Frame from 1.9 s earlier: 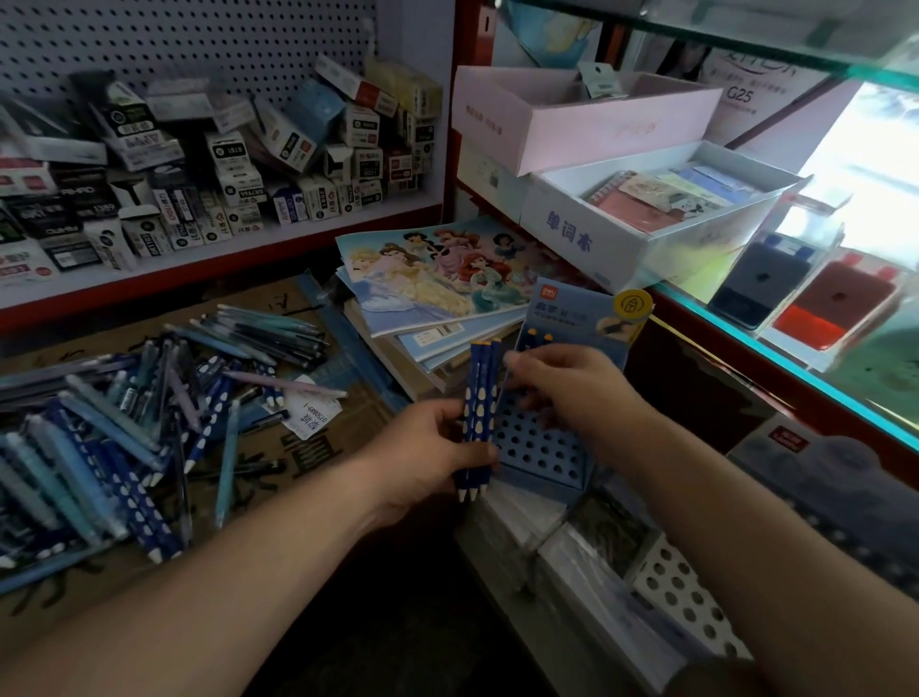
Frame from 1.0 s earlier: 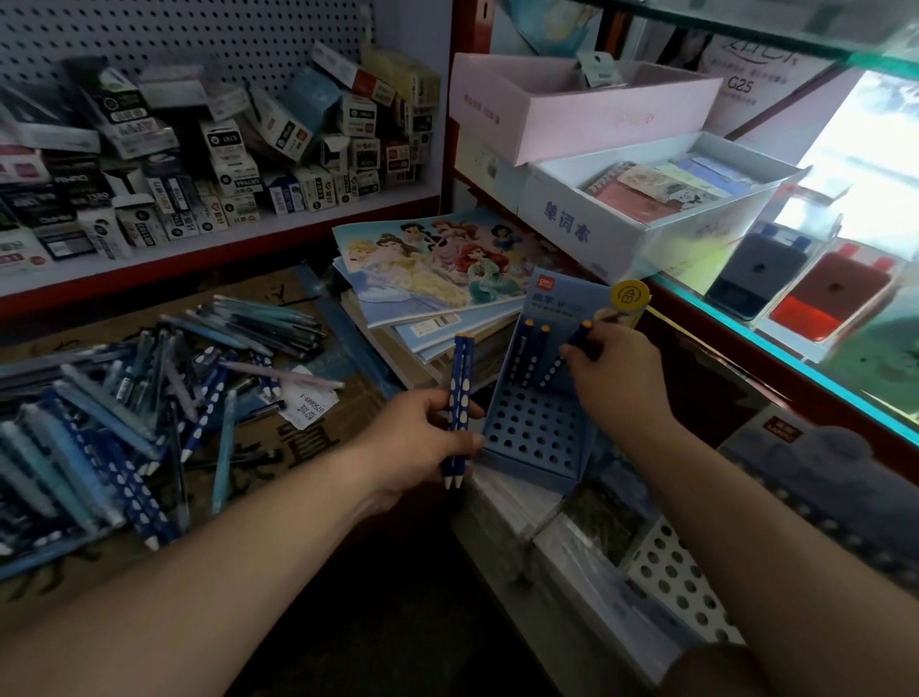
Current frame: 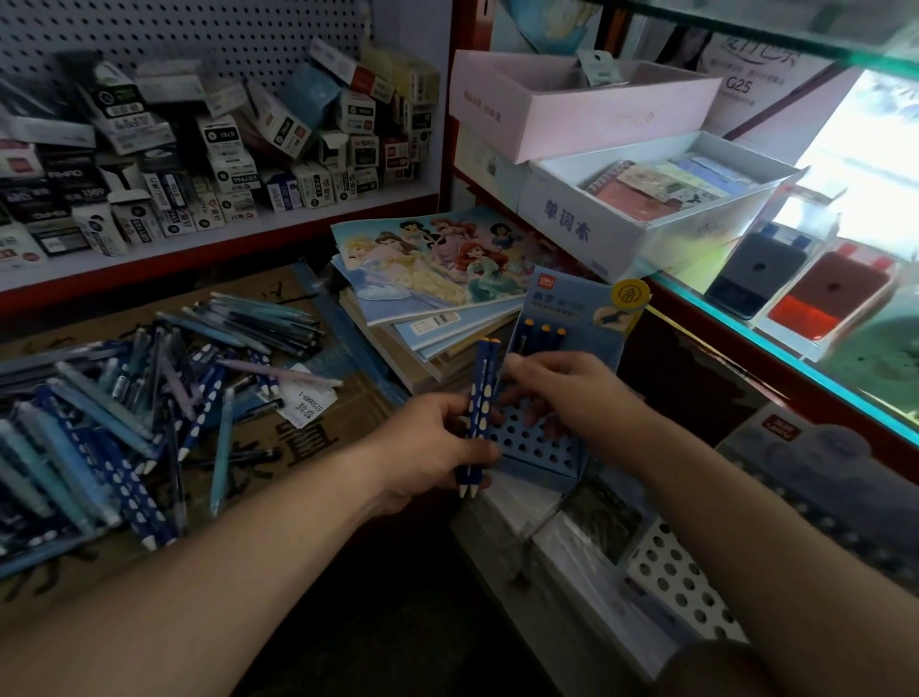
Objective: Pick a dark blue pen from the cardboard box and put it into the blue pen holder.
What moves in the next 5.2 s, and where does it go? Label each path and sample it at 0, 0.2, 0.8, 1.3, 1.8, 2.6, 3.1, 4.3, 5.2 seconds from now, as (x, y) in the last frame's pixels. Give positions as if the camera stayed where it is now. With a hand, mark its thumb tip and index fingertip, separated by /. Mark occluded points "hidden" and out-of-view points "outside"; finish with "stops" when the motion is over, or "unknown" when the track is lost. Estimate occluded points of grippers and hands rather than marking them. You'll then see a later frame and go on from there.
dark blue pen with white spots: (484, 418) (493, 417) (577, 350) (577, 354) (573, 352) (571, 365) hidden (566, 363) (566, 363)
dark blue pen with white spots: (472, 420) (482, 418) (464, 403) (466, 407) (470, 410) (476, 410) (523, 381) (587, 368) (576, 369)
left hand: (500, 456)/(504, 425) (506, 456)/(516, 429) (488, 433)/(476, 408) (488, 437)/(475, 415) (488, 439)/(474, 419) (492, 440)/(480, 421) (518, 433)/(510, 409) (495, 431)/(496, 390) (155, 456)/(146, 440)
right hand: (505, 359)/(500, 383) (494, 381)/(493, 393) (577, 337)/(575, 344) (570, 346)/(573, 356) (566, 341)/(571, 354) (559, 360)/(573, 375) (527, 353)/(532, 370) (584, 348)/(586, 358) (298, 430)/(299, 430)

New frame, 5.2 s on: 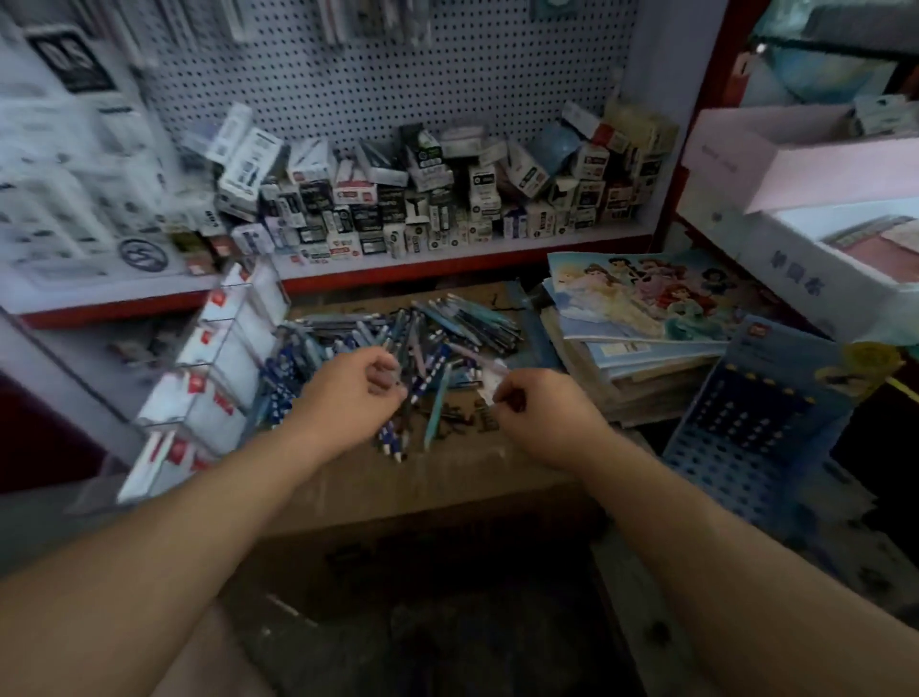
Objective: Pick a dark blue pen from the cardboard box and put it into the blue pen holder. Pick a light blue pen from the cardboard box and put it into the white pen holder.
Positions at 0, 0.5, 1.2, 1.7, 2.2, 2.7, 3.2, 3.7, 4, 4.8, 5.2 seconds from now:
light teal pen: (438, 404) (428, 403) (345, 406) (290, 406) (300, 404) (318, 404) (311, 408) (305, 404) (307, 391) (303, 404) (297, 405)
light blue pen: hidden hidden hidden (341, 377) (321, 391) (330, 398) (324, 403) (310, 406) (312, 387) (312, 401) (306, 400)
light blue pen: hidden hidden hidden hidden hidden (346, 352) (346, 352) (359, 334) (301, 359) (311, 399) (304, 396)
left hand: (407, 389)/(404, 377) (334, 404)/(339, 395) (338, 407)/(355, 400) (293, 403)/(301, 394) (318, 419)/(330, 401) (333, 420)/(346, 403) (326, 417)/(336, 405) (321, 417)/(331, 407) (322, 394)/(338, 381) (327, 414)/(329, 392) (321, 412)/(326, 393)
right hand: (495, 401)/(494, 402) (414, 405)/(446, 416) (345, 416)/(349, 404) (345, 388)/(362, 387) (329, 419)/(336, 412) (332, 425)/(339, 422) (368, 373)/(367, 377) (400, 314)/(401, 324) (328, 399)/(348, 406) (379, 366)/(401, 362) (388, 364)/(391, 379)

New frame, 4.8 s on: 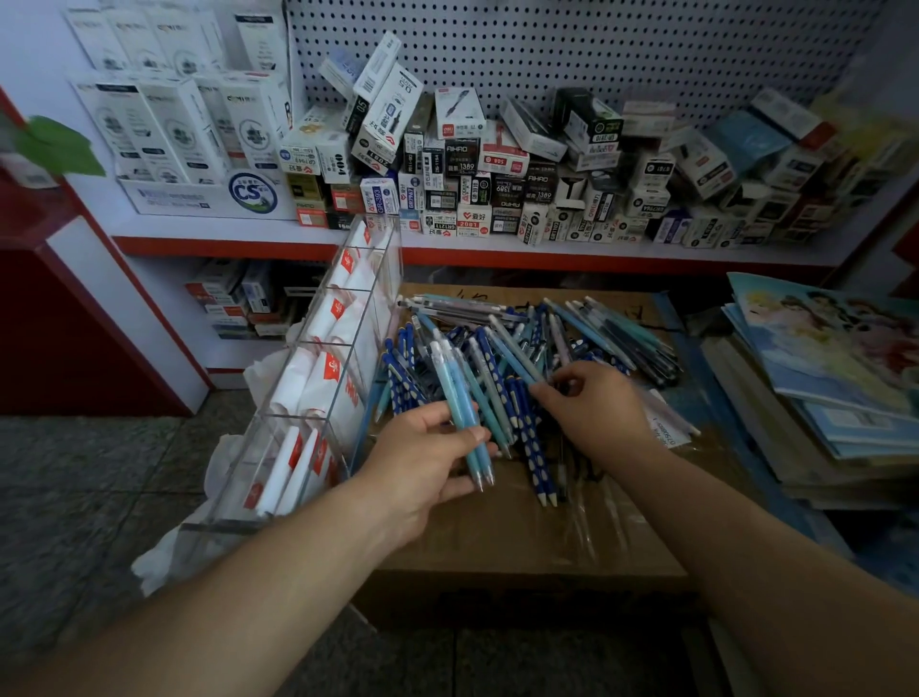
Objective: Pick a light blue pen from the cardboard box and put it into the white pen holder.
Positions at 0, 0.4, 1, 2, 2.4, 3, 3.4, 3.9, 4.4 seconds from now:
light teal pen: (457, 415) (448, 414) (445, 410) (439, 418) (429, 440) (421, 439) (436, 427) (615, 464) (865, 542)
light blue pen: (467, 412) (459, 410) (453, 404) (450, 414) (440, 435) (432, 434) (447, 422) (629, 461) (888, 548)
light blue pen: (474, 414) (464, 408) (459, 404) (457, 414) (447, 436) (439, 434) (454, 423) (646, 467) outside
light blue pen: (517, 352) (515, 353) (464, 388) (464, 412) (455, 435) (445, 434) (460, 422) (647, 465) (915, 565)
light blue pen: hidden hidden (513, 366) (476, 408) (465, 439) (457, 438) (470, 426) (668, 476) outside
pale grey pen: hidden hidden hidden (483, 376) (483, 376) (483, 376) (484, 351) (852, 424) outside
left hand: (485, 434)/(485, 404) (478, 430)/(480, 405) (485, 425)/(482, 400) (480, 431)/(480, 404) (471, 452)/(475, 432) (465, 452)/(463, 431) (477, 444)/(479, 421) (663, 492)/(667, 472) outside
right hand: (532, 379)/(551, 376) (538, 376)/(541, 395) (485, 450)/(493, 456) (489, 435)/(489, 428) (476, 454)/(477, 455) (484, 421)/(506, 404) (519, 394)/(516, 395) (787, 487)/(791, 431) outside

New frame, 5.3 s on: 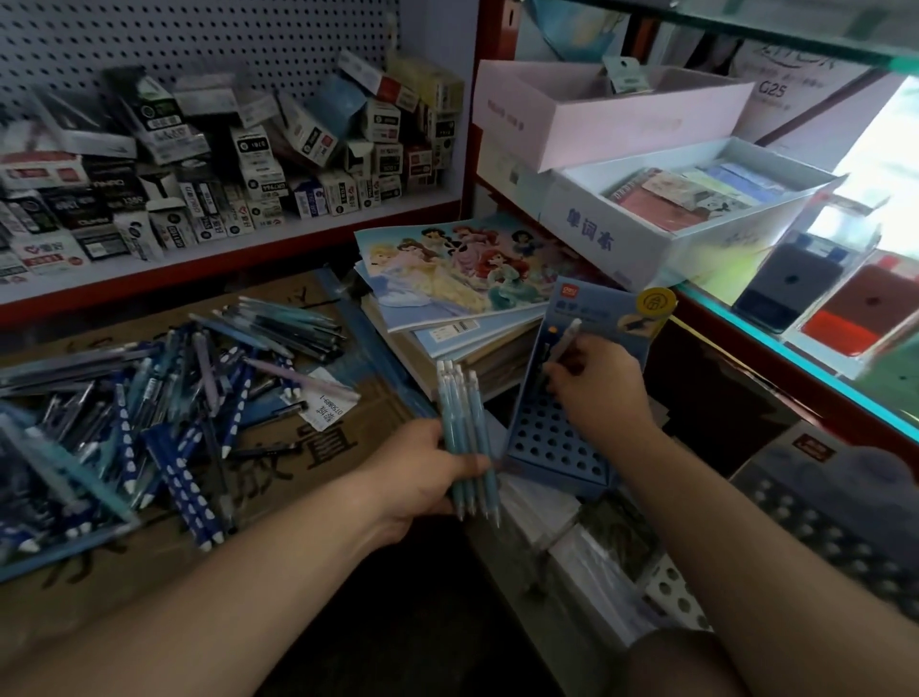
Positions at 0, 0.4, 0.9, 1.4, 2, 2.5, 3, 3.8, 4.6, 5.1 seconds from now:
light teal pen: (449, 438) (445, 439) (456, 438) (457, 439) (584, 467) (615, 500) (628, 517) (670, 524) (641, 503) (647, 509)
light blue pen: (459, 437) (455, 437) (466, 436) (467, 437) (598, 470) (627, 502) (641, 519) (683, 527) (652, 505) (658, 510)
light blue pen: (468, 438) (464, 439) (475, 438) (476, 439) (606, 473) (635, 506) (649, 523) (694, 532) (660, 509) (666, 515)
light blue pen: (472, 440) (468, 440) (479, 439) (481, 440) (611, 476) (640, 509) (654, 527) (700, 535) (664, 512) (671, 518)
light blue pen: (485, 447) (481, 447) (491, 447) (492, 448) (623, 484) (652, 520) (664, 536) (711, 546) (804, 563) (803, 558)
pale grey pen: (557, 355) (557, 355) (542, 355) (547, 346) (865, 527) outside (847, 587) (812, 558) hidden hidden
left hand: (487, 465)/(489, 443) (484, 467)/(485, 446) (494, 463)/(493, 443) (495, 463)/(496, 444) (628, 504)/(629, 480) (653, 540)/(659, 521) (665, 551)/(672, 523) (701, 566)/(717, 528) (669, 543)/(674, 513) (675, 550)/(681, 523)
right hand: (548, 359)/(555, 365) (553, 356)/(558, 359) (539, 364)/(547, 365) (533, 340)/(548, 362) (837, 505)/(832, 504) (892, 592)/(897, 602) (820, 563)/(823, 587) (807, 527)/(806, 507) (823, 546)/(823, 525) (821, 535)/(821, 517)

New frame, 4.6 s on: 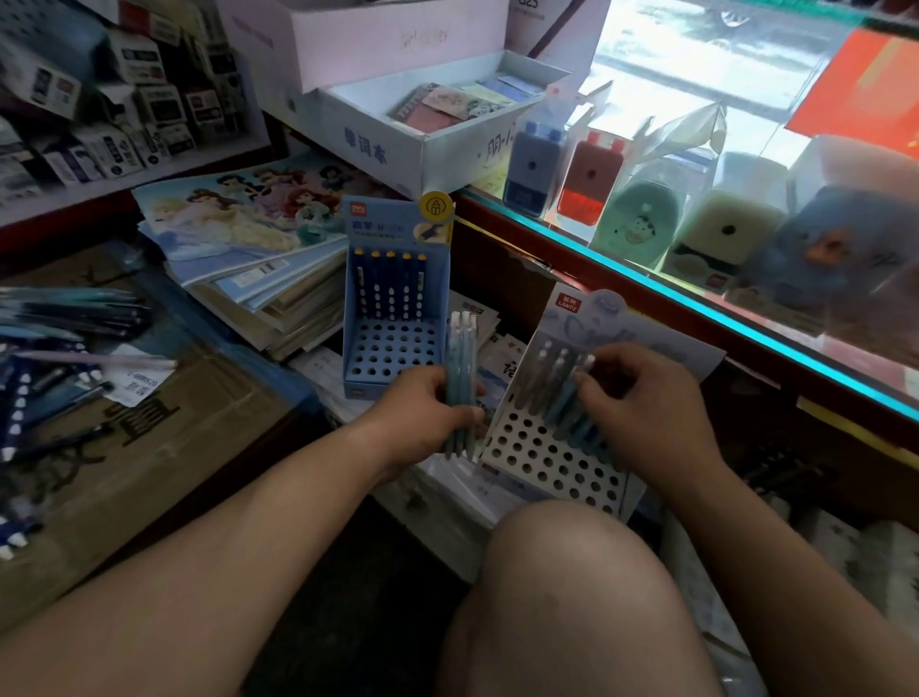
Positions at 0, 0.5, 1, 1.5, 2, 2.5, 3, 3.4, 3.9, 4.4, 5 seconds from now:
light teal pen: (454, 385) (460, 389) (459, 390) (462, 391) (482, 395) (459, 388) (457, 388) (463, 392) (478, 394) (460, 379) (473, 365)
light blue pen: (462, 384) (468, 387) (468, 389) (470, 390) (492, 395) (466, 388) (464, 388) (475, 392) (503, 394) (545, 361) (532, 388)
light blue pen: (470, 385) (476, 389) (476, 390) (479, 391) (500, 396) (566, 378) (552, 389) (542, 394) hidden hidden hidden
left hand: (478, 409)/(482, 386) (484, 414)/(490, 392) (484, 415)/(490, 391) (486, 417)/(493, 392) (501, 425)/(514, 398) (482, 418)/(490, 391) (484, 421)/(486, 391) (489, 426)/(494, 390) (500, 436)/(512, 406) (482, 419)/(491, 386) (481, 405)/(466, 381)
right hand: (579, 374)/(576, 358) (578, 367)/(576, 353) (573, 376)/(574, 363) (562, 374)/(565, 370) (562, 363)/(561, 345) (583, 339)/(582, 321) (566, 359)/(563, 342) (556, 368)/(554, 359) (540, 349)/(537, 336) (576, 321)/(577, 307) (541, 358)/(540, 347)

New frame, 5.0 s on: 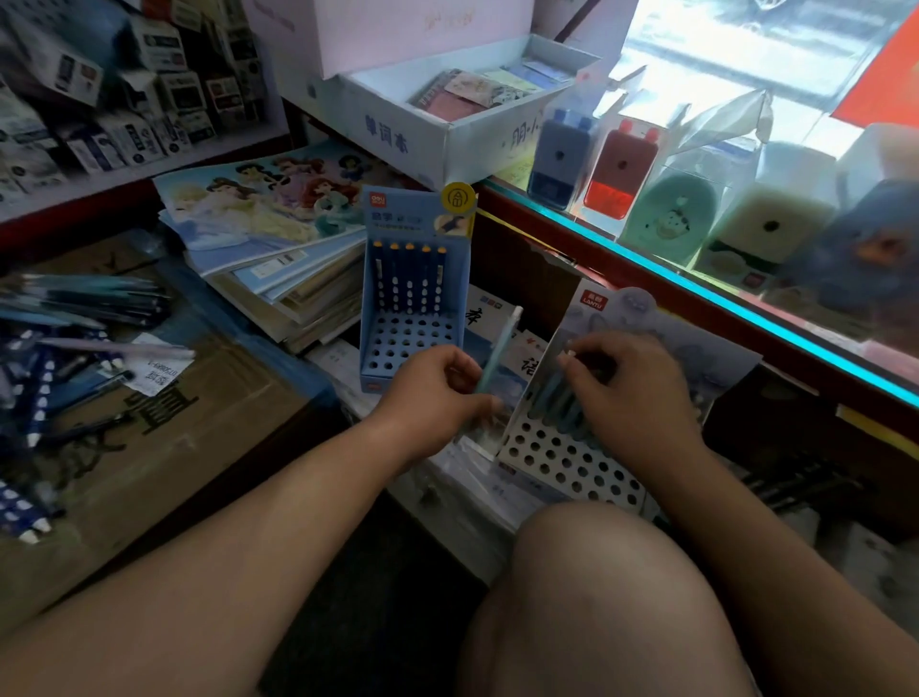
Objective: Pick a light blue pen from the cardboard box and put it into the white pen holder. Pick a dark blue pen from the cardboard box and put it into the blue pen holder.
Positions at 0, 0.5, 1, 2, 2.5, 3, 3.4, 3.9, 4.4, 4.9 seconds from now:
light teal pen: (492, 362) (527, 377) (561, 382) (540, 398) hidden hidden hidden hidden hidden hidden
dark blue pen with white spots: hidden hidden hidden hidden (1, 484) (1, 484) (1, 484) outside outside outside
dark blue pen with white spots: hidden hidden hidden hidden hidden (7, 475) (7, 475) (7, 475) outside outside
left hand: (500, 404)/(485, 378) (516, 410)/(516, 393) (515, 422)/(517, 388) (510, 454)/(506, 429) (425, 405)/(414, 387) outside outside outside outside outside
right hand: (564, 357)/(563, 346) (561, 364)/(562, 349) (582, 357)/(579, 344) (549, 382)/(554, 370) (484, 359)/(477, 351) (141, 467)/(135, 432) outside outside outside outside

